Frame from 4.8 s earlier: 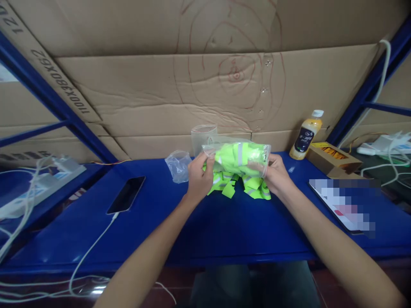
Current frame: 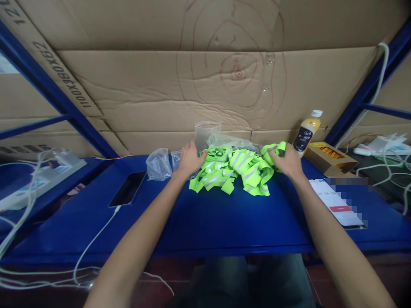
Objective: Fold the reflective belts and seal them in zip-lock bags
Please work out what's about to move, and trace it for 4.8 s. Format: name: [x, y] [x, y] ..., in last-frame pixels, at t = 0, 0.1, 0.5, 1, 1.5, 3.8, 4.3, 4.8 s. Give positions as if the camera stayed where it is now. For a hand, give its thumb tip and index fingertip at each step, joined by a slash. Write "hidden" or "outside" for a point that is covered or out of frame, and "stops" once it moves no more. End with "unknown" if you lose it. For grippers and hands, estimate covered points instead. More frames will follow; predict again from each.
neon green reflective belt with black buckle: [274, 155] [275, 155] [276, 160] [275, 160] [274, 159] [265, 111] [247, 116] [230, 121]
large clear zip-lock bag: [231, 142] [231, 142] [231, 142] [233, 143] [235, 145] [214, 161] stops
left hand: [205, 152]/[197, 140] [205, 151]/[197, 139] [201, 149]/[197, 141] [217, 144]/[218, 145] [212, 129]/[211, 137] [240, 117]/[237, 115] unknown
right hand: [268, 150]/[278, 149] [271, 148]/[282, 146] [281, 146]/[287, 144] [268, 152]/[276, 158] [261, 148]/[262, 141] [258, 130]/[263, 116] [255, 106]/[244, 109] unknown

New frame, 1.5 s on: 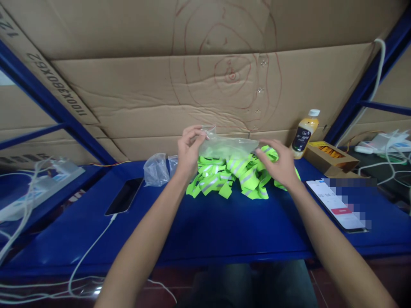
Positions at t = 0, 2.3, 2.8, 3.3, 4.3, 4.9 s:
neon green reflective belt with black buckle: [271, 161] [259, 112] [241, 118] [224, 124] [229, 130] [230, 125]
large clear zip-lock bag: [230, 148] [205, 167] stops
left hand: [206, 133]/[206, 140] [234, 120]/[231, 117] unknown
right hand: [257, 150]/[259, 143] [253, 133]/[258, 118] [246, 108]/[238, 111] unknown

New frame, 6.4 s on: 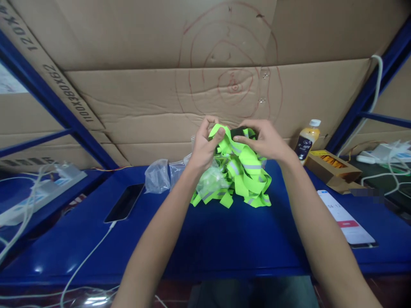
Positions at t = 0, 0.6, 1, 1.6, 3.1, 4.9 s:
neon green reflective belt with black buckle: [239, 157] [246, 136] [240, 142] [250, 121] [241, 169] [239, 167]
left hand: [227, 128]/[218, 127] [235, 134]/[225, 117] [225, 140]/[221, 129] [228, 129]/[223, 112] [236, 142]/[239, 126] unknown
right hand: [230, 139]/[236, 139] [249, 115]/[252, 115] [244, 127]/[250, 130] [268, 98]/[271, 101] [239, 129]/[238, 129] [245, 132]/[243, 133]

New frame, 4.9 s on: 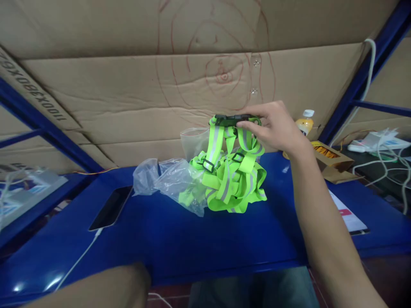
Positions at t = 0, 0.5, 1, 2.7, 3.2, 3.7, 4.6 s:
neon green reflective belt with black buckle: [232, 163] [232, 164] [231, 164] [245, 171] [234, 155] [230, 183] [224, 174]
right hand: [237, 125]/[235, 126] [234, 129]/[233, 130] [232, 123]/[234, 126] [308, 73]/[313, 71] unknown

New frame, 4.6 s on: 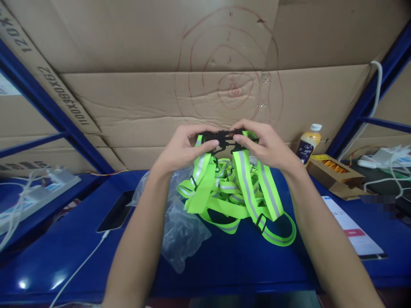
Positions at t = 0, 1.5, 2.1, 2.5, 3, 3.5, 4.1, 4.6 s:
neon green reflective belt with black buckle: [232, 184] [234, 175] [228, 163] [231, 146] [219, 151] [229, 147] [223, 144] [232, 142]
left hand: [226, 147]/[224, 139] [230, 140]/[225, 130] [229, 146]/[222, 127] [232, 128]/[225, 122] [227, 132]/[218, 124] [244, 147]/[233, 121] [231, 129]/[226, 123] [239, 134]/[232, 127]
right hand: [231, 138]/[230, 137] [242, 136]/[237, 133] [233, 146]/[231, 126] [240, 136]/[242, 129] [238, 138]/[223, 125] [238, 147]/[235, 141] [238, 148]/[224, 115] [236, 141]/[233, 121]

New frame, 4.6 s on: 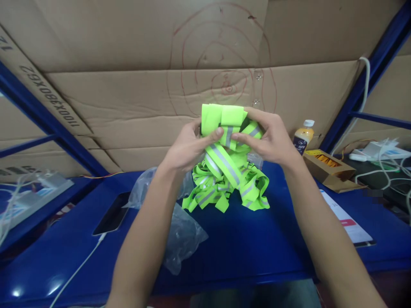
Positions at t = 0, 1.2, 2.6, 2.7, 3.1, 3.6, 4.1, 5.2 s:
neon green reflective belt with black buckle: [226, 139] [230, 133] [225, 132] [225, 133] [223, 141] [223, 144] [238, 132] [259, 116]
left hand: [232, 131]/[225, 124] [236, 144]/[226, 119] [237, 138]/[221, 122] [236, 141]/[221, 124] [235, 148]/[226, 128] [231, 152]/[227, 133] [214, 135]/[194, 112] [228, 161]/[223, 114]
right hand: [229, 138]/[226, 118] [231, 147]/[233, 127] [236, 115]/[236, 114] [230, 118]/[235, 116] [238, 117]/[220, 127] [224, 132]/[221, 132] [236, 123]/[238, 121] [252, 115]/[259, 100]

